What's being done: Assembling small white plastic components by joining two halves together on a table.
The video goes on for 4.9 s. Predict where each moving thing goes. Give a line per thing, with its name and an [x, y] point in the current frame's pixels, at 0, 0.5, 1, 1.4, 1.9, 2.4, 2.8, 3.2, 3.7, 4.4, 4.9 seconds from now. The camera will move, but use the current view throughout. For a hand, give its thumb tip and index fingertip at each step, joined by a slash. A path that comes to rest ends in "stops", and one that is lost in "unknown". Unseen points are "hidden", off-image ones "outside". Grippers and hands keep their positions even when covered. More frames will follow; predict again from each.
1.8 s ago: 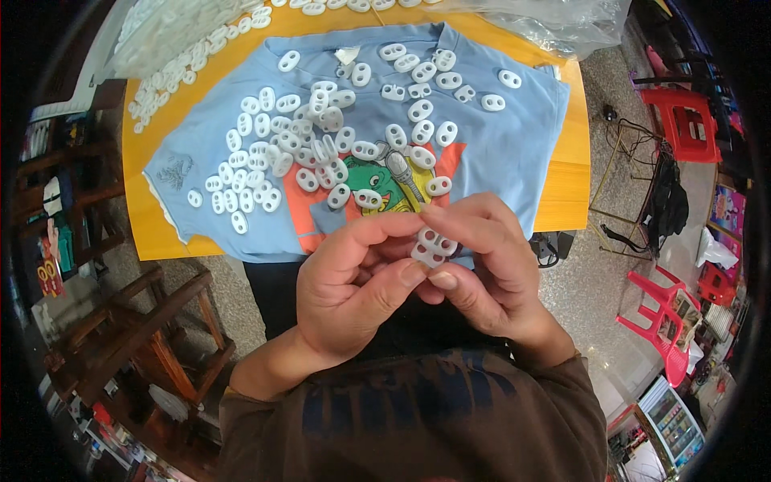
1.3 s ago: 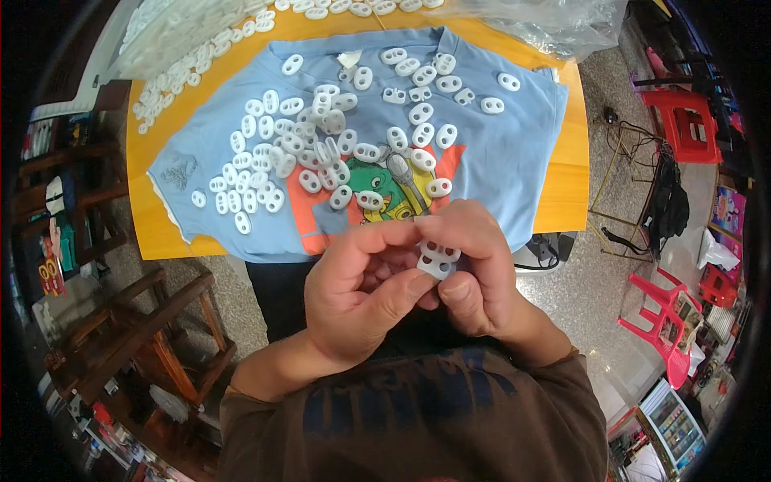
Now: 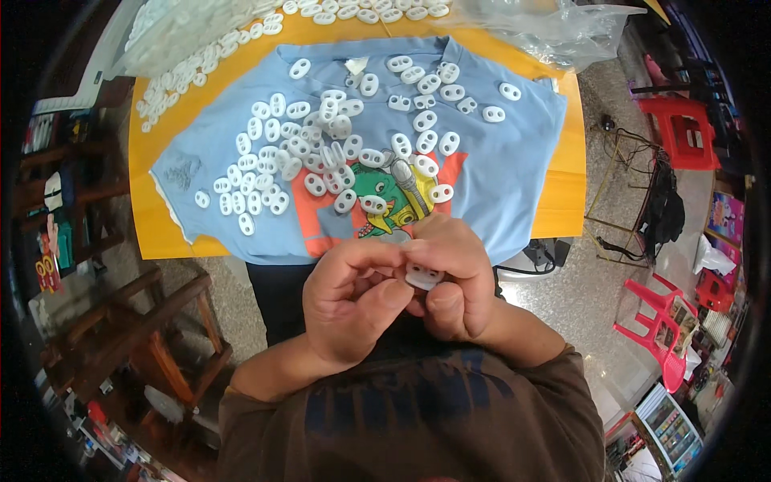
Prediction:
white two-hole plastic cord lock: [423, 275] [227, 282] hidden hidden hidden hidden hidden hidden hidden hidden hidden
white plastic cord lock insert: [467, 106] [467, 106] [467, 106] [467, 106] [467, 106] [467, 106] [467, 106] [348, 132] [202, 194] hidden hidden
left hand: [403, 286]/[391, 254] [215, 291]/[207, 276] [200, 281]/[195, 274] [132, 274]/[122, 262] [349, 224]/[373, 195] [363, 212]/[383, 180] [434, 118]/[456, 100] [465, 116]/[469, 107] [206, 204]/[191, 194] [185, 204]/[173, 194] [186, 204]/[174, 191]
right hand: [432, 299]/[406, 250] [478, 198]/[486, 161] [473, 164]/[476, 142] [491, 176]/[492, 150] [485, 182]/[489, 161] [472, 189]/[476, 166] [474, 196]/[478, 167] [475, 191]/[476, 166] [490, 173]/[487, 154] [224, 161]/[206, 156] [190, 153]/[193, 147]

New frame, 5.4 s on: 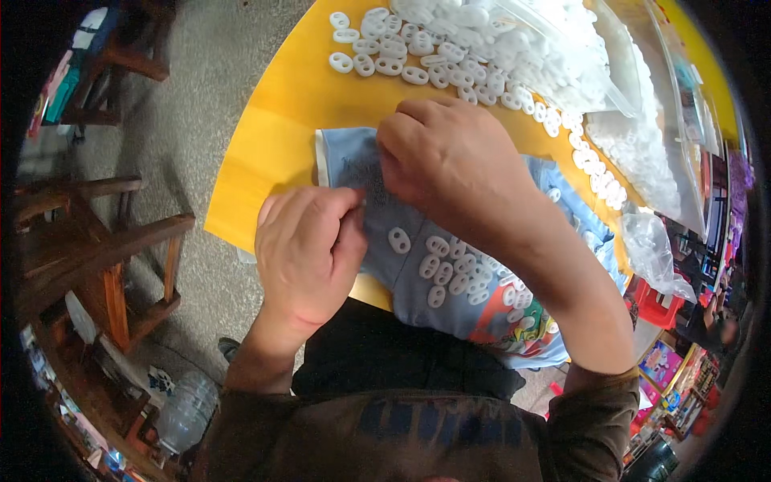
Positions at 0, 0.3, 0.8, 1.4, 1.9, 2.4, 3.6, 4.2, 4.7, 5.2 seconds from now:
white plastic cord lock insert: hidden hidden [480, 328] [500, 348] [498, 344] [496, 342] [496, 351] [498, 355] [496, 357] [500, 351]
small metal spring: hidden hidden [515, 345] [521, 361] [516, 353] hidden [517, 359] stops
left hand: [351, 214]/[353, 195] [349, 212]/[350, 197] [477, 344]/[484, 319] [497, 360]/[511, 347] [495, 353]/[510, 342] [494, 352]/[506, 342] [491, 356]/[507, 348] [492, 365]/[509, 356] [491, 362]/[510, 355] [501, 362]/[513, 349]
right hand: [401, 154]/[410, 149] [426, 186]/[435, 174] [523, 351]/[542, 328] [522, 368]/[545, 355] [519, 360]/[538, 352] [520, 364]/[542, 366] [516, 365]/[536, 365] [518, 365]/[535, 369] [516, 369]/[533, 368] [521, 370]/[534, 356]

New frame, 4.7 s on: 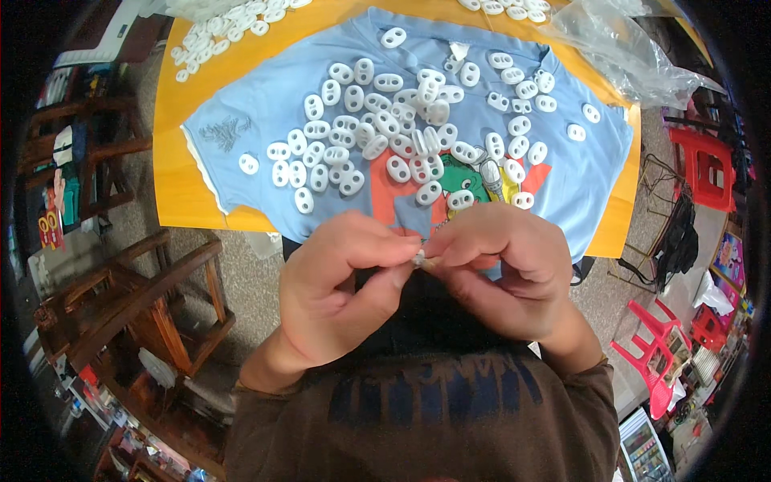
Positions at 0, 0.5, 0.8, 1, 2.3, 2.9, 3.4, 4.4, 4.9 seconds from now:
white plastic cord lock insert: [418, 258] [410, 247] [415, 249] [416, 248] [462, 251] [472, 262] [502, 274] [519, 268] [511, 290]
white oval cord lock shell: [576, 133] [576, 133] [576, 133] [576, 133] [576, 132] [577, 139] [599, 221] [559, 248] [539, 280]
small metal spring: [428, 250] [430, 250] hidden hidden hidden hidden [517, 278] [535, 271] [526, 292]
left hand: [401, 264]/[408, 246] [404, 260]/[402, 234] [406, 259]/[406, 239] [407, 258]/[408, 240] [453, 264]/[453, 235] [465, 275]/[465, 228] [493, 286]/[496, 242] [508, 281]/[518, 243] [505, 301]/[509, 269]
right hand: [445, 269]/[453, 259] [444, 268]/[449, 238] [439, 255]/[439, 248] [434, 256]/[437, 251] [582, 144]/[589, 130] [577, 149]/[584, 135] [614, 223]/[603, 191] [564, 259]/[563, 231] [552, 286]/[537, 265]

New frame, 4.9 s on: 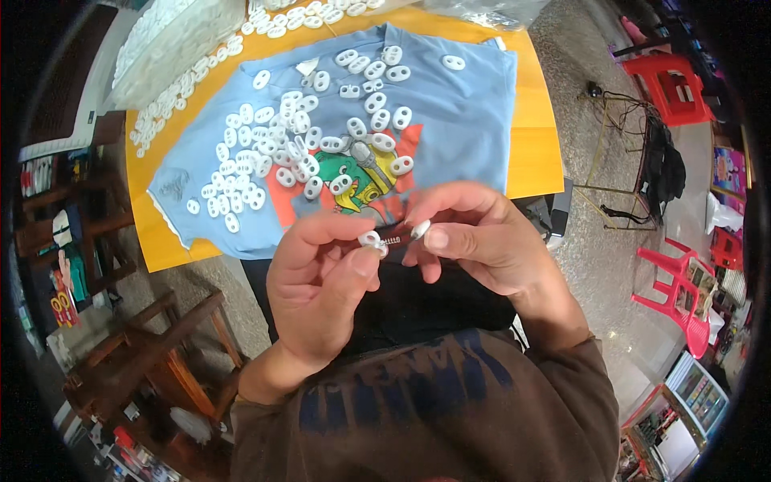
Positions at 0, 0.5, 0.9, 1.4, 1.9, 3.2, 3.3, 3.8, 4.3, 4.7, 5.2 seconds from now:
white plastic cord lock insert: [372, 242] [395, 315] [398, 333] [410, 316] [417, 311] [437, 323] [439, 326] [437, 327] [443, 331] stops
white oval cord lock shell: [420, 229] [447, 307] [447, 336] [456, 321] [445, 320] [456, 326] [457, 329] [452, 327] [454, 335] stops
small metal spring: [392, 241] [414, 310] [415, 329] [425, 311] hidden hidden hidden hidden hidden hidden hidden
left hand: [369, 254]/[361, 222] [389, 326]/[376, 290] [391, 345]/[378, 308] [408, 329]/[397, 301] [412, 321]/[403, 298] [430, 335]/[432, 274] [431, 337]/[433, 278] [431, 344]/[422, 275] [444, 350]/[432, 275] [443, 353]/[428, 278] [443, 351]/[432, 286]
right hand: [430, 229]/[409, 214] [462, 304]/[444, 272] [458, 339]/[430, 302] [459, 322]/[442, 298] [449, 319]/[434, 295] [452, 334]/[449, 309] [454, 336]/[448, 312] [450, 341]/[445, 311] [461, 345]/[445, 315] [470, 339]/[446, 314] [464, 335]/[449, 313]

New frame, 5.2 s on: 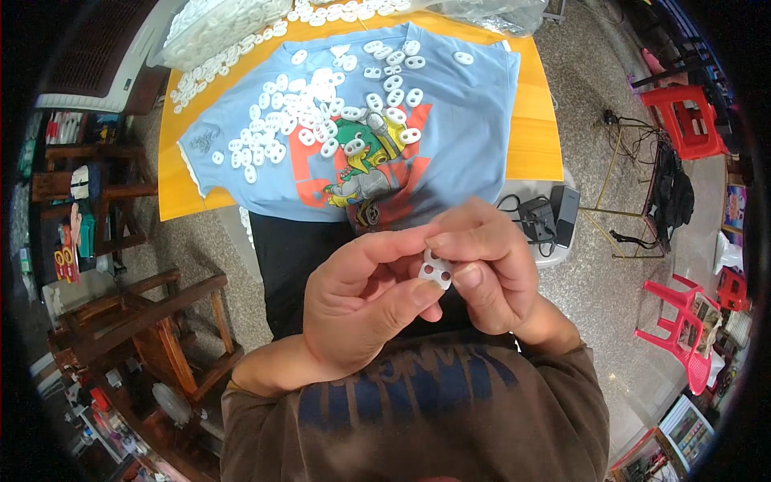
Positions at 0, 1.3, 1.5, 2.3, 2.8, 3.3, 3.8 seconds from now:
white plastic cord lock insert: [435, 275] [442, 282] [439, 282] [443, 286] [432, 269] [414, 246] [382, 210]
white oval cord lock shell: [436, 259] [447, 267] [445, 269] [448, 277] [435, 259] [416, 239] [382, 207]
left hand: [431, 290]/[425, 225] [429, 303]/[428, 249] [430, 305]/[425, 249] [431, 305]/[426, 264] [422, 288]/[414, 243] [403, 268]/[394, 226] [369, 225]/[365, 198]
right hand: [452, 272]/[438, 243] [453, 303]/[438, 250] [451, 297]/[437, 251] [457, 305]/[443, 260] [437, 289]/[433, 237] [408, 268]/[412, 214] [373, 247]/[369, 184]

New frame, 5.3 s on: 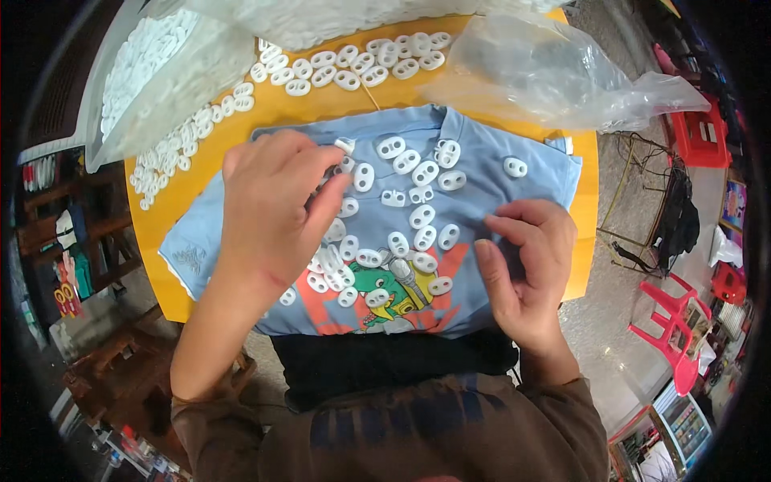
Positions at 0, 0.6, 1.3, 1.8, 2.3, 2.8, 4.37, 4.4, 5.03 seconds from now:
white plastic cord lock insert: hidden [288, 234] [224, 313] hidden hidden hidden hidden hidden hidden
small metal spring: hidden hidden hidden hidden hidden hidden [191, 304] [193, 299] [177, 297]
left hand: [332, 183]/[337, 163] [285, 252]/[276, 238] [227, 316]/[212, 309] [214, 293]/[199, 274] [217, 290]/[200, 274] [193, 303]/[178, 292] [196, 306]/[190, 301] [198, 300]/[192, 296] [182, 301]/[168, 294]
right hand: [486, 246]/[499, 223] [481, 244]/[493, 225] [344, 278]/[319, 260] [229, 258]/[210, 253] [214, 240]/[209, 234] [184, 281]/[193, 275] [193, 308]/[194, 299] [193, 303]/[196, 294] [182, 312]/[185, 302]

